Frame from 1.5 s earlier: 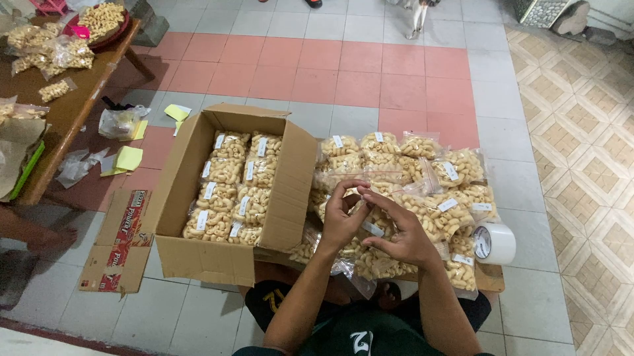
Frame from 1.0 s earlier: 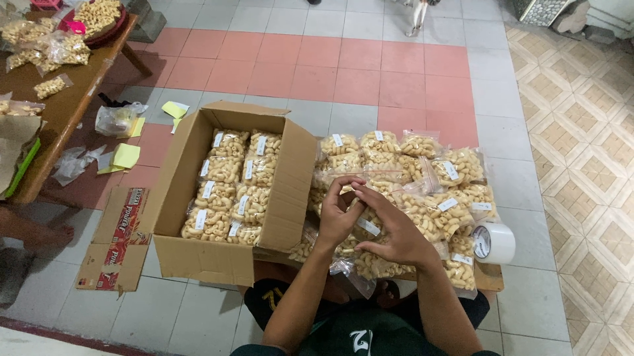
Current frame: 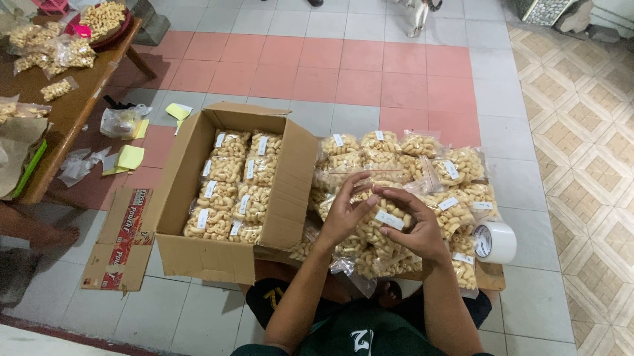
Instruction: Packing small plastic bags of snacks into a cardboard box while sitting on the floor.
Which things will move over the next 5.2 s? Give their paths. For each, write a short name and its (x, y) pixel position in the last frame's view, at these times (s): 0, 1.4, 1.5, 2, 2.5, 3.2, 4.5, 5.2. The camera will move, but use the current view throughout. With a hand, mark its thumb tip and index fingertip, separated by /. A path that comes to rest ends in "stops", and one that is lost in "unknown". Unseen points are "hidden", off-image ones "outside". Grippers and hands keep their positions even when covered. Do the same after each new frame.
clear snack bag with white label: (384, 219) (372, 199) (377, 196) (388, 194) (381, 198) (378, 211) stops
left hand: (377, 198)/(370, 176) (351, 186)/(351, 168) (357, 189)/(353, 171) (382, 209)/(367, 179) (374, 210)/(367, 184) (359, 201)/(366, 188) (357, 201)/(364, 193) (362, 201)/(364, 193)
right hand: (376, 231)/(383, 193) (362, 215)/(388, 178) (367, 211)/(394, 175) (378, 210)/(409, 170) (369, 214)/(393, 177) (398, 194)/(393, 190) (408, 187)/(407, 193) (402, 192)/(407, 196)

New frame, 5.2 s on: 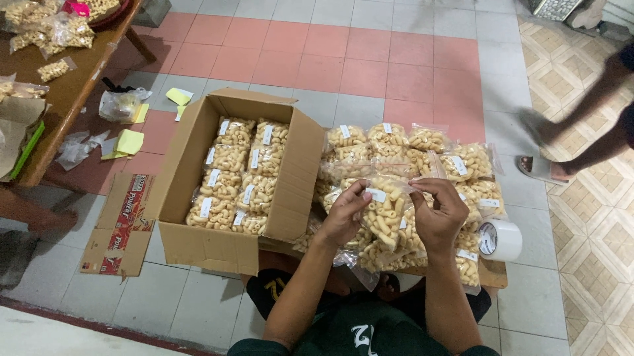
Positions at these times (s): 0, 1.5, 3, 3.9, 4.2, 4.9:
clear snack bag with white label: (384, 209) (383, 202) (379, 203) (379, 208) (392, 206) (367, 209)
left hand: (367, 194)/(370, 185) (378, 191)/(367, 175) (364, 181)/(364, 182) (365, 185)/(367, 188) (386, 212)/(384, 197) (367, 192)/(366, 197)
right hand: (410, 186)/(415, 189) (412, 204)/(398, 183) (379, 203)/(386, 193) (409, 191)/(395, 196) (420, 183)/(421, 167) (359, 210)/(360, 195)

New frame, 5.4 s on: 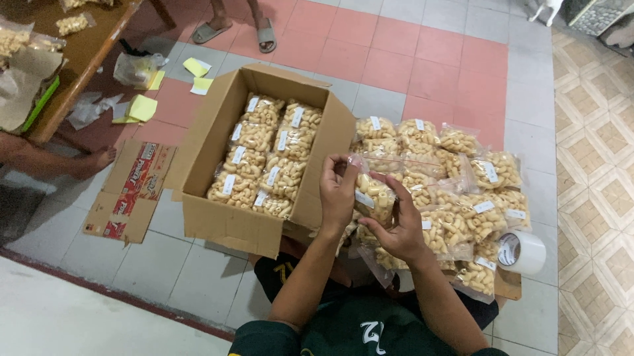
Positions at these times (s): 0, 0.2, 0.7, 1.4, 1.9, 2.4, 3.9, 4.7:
clear snack bag with white label: (373, 197) (357, 184) (276, 138) (262, 192) (266, 194) (263, 194) (272, 192) (282, 192)
left hand: (358, 164)/(353, 162) (338, 161)/(344, 144) (281, 179)/(254, 149) (223, 179)/(216, 161) (240, 184)/(233, 174) (242, 186)/(228, 168) (267, 204)/(256, 193) (272, 189)/(267, 188)
right hand: (355, 218)/(386, 173) (349, 206)/(386, 160) (297, 144)/(292, 108) (262, 179)/(270, 173) (262, 191)/(258, 178) (273, 203)/(260, 187) (284, 181)/(274, 172) (288, 176)/(283, 175)

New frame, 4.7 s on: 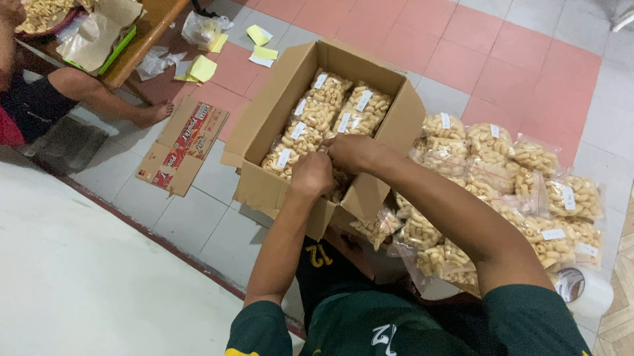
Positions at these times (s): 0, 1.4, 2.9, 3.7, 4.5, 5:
clear snack bag with white label: (337, 179) (340, 181) (328, 193) stops
left hand: (324, 174)/(319, 172) (342, 185)/(334, 183) (391, 166)/(389, 153) (394, 173)/(390, 155) (396, 180)/(392, 157) (391, 182)/(387, 155)
right hand: (344, 163)/(338, 161) (378, 160)/(370, 144) (519, 265)/(528, 246) (546, 301)/(554, 281) (475, 242)/(482, 226) (489, 237)/(500, 226)

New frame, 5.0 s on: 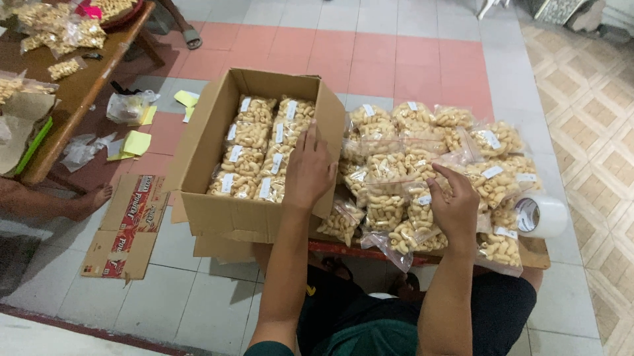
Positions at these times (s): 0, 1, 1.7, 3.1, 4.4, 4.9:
small loose snack puff: hidden hidden hidden hidden (545, 233) (534, 221)
right hand: (430, 181)/(435, 169) (402, 209)/(425, 181) (403, 207)/(425, 181) (494, 196)/(503, 194) (531, 220)/(544, 220) (520, 207)/(530, 213)

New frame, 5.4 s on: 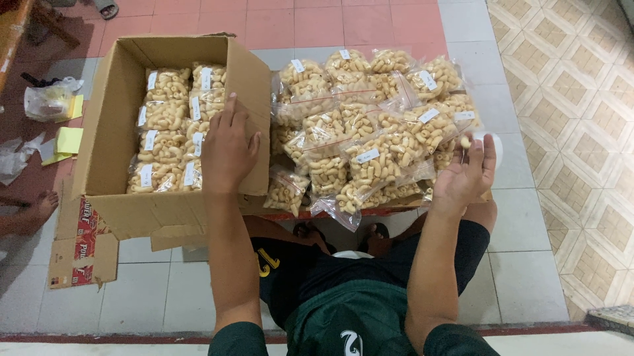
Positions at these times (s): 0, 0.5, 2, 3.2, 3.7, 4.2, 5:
clear snack bag with white label: (376, 164) (376, 164) (376, 164) (350, 141) (357, 170) (367, 169) (375, 172)
left hand: (256, 136)/(244, 119) (254, 135)/(242, 118) (261, 132)/(251, 118) (332, 136)/(333, 128) (332, 145)/(347, 140) (349, 151)/(355, 142) (362, 164)/(356, 150)
right hand: (478, 142)/(488, 138) (432, 133)/(450, 123) (414, 140)/(428, 124) (353, 170)/(355, 176) (381, 164)/(390, 144) (383, 160)/(390, 150) (382, 157)/(388, 160)

